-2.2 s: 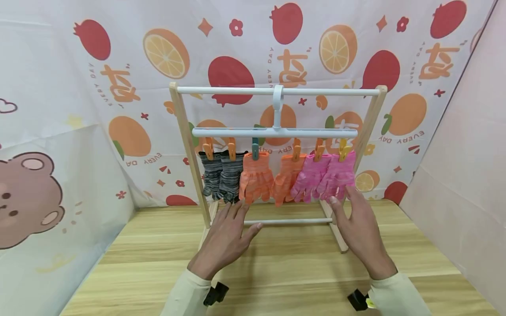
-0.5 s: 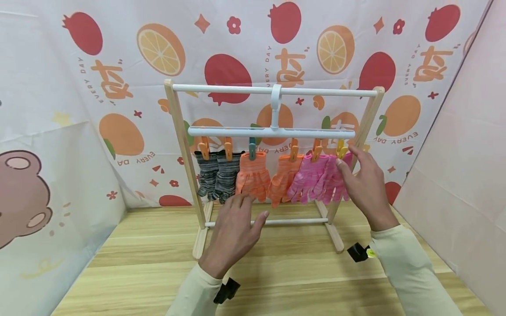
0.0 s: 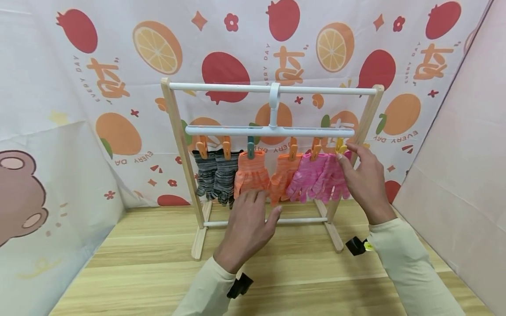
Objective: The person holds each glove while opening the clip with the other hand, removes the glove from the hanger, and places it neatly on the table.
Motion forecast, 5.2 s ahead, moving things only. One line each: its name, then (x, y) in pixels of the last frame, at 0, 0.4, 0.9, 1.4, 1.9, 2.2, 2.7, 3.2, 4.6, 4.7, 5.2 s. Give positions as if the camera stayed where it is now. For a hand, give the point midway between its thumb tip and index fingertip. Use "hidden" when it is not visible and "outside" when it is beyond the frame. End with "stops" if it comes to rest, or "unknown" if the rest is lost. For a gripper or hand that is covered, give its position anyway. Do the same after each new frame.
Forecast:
pink knit glove: (334, 176) (334, 176) (334, 176) (334, 176) (334, 176) (337, 182) (340, 186) (342, 185) (333, 195) (330, 197) (323, 198)
left hand: (262, 202) (275, 202) (290, 199) (304, 194) (309, 187) (313, 181) (315, 171) (316, 173) (309, 180) (308, 180) (300, 181)

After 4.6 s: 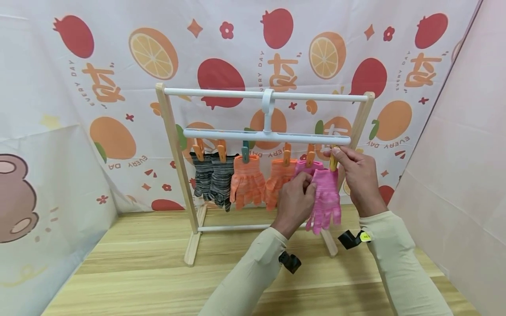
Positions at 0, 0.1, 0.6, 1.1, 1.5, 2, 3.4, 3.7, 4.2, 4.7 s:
pink knit glove: (325, 199) (322, 201) (315, 201) (311, 203) (308, 203) (306, 204) (299, 205) (298, 206) (296, 206) (292, 206)
left hand: (303, 184) (301, 184) (294, 185) (289, 185) (286, 186) (284, 187) (276, 188) (275, 188) (274, 188) (270, 189)

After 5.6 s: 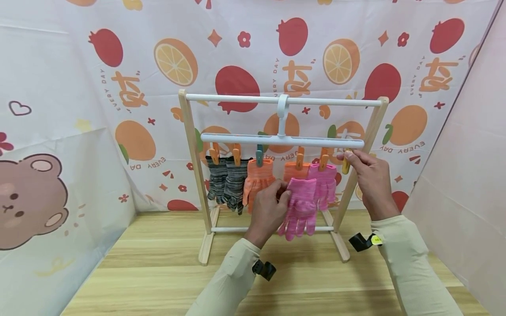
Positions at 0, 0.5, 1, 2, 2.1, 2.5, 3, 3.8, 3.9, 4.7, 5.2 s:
pink knit glove: (300, 207) (299, 207) (296, 207) (292, 207) (291, 207) (289, 208) (286, 207) (282, 207) (281, 207) (277, 207) (274, 207)
left hand: (278, 190) (276, 191) (274, 190) (269, 190) (268, 190) (266, 191) (263, 190) (259, 190) (258, 190) (253, 190) (250, 191)

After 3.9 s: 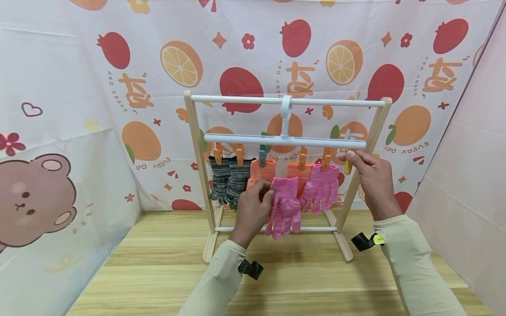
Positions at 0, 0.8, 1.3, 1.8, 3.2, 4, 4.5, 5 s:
pink knit glove: (285, 206) (280, 206) (277, 206) (275, 206) (268, 207) (265, 207) stops
left hand: (262, 189) (257, 190) (254, 190) (251, 190) (243, 191) (240, 192) (239, 192) (235, 192)

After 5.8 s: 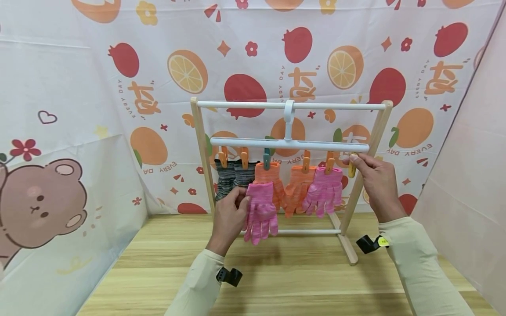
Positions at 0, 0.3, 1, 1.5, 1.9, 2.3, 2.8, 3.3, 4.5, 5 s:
pink knit glove: (261, 211) (260, 211) (258, 212) (256, 212) (254, 213) (253, 213) (250, 213) (244, 214) (237, 215) (233, 217)
left hand: (237, 196) (236, 196) (233, 197) (231, 197) (229, 197) (227, 198) (225, 198) (218, 199) (211, 200) (206, 201)

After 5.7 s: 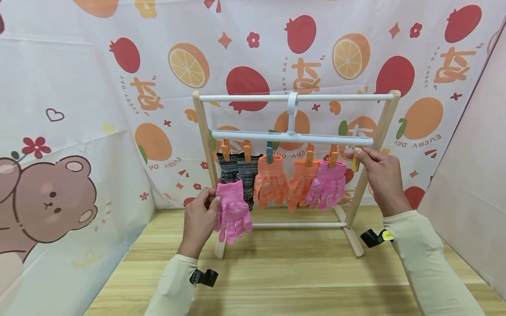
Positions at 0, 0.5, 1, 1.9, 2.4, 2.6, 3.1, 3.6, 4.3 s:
pink knit glove: (232, 211) (229, 211) (226, 212) (220, 213) (218, 214) (218, 215) (214, 216) (211, 218) (208, 220)
left hand: (206, 196) (202, 197) (199, 197) (193, 200) (191, 201) (190, 202) (186, 203) (183, 204) (180, 206)

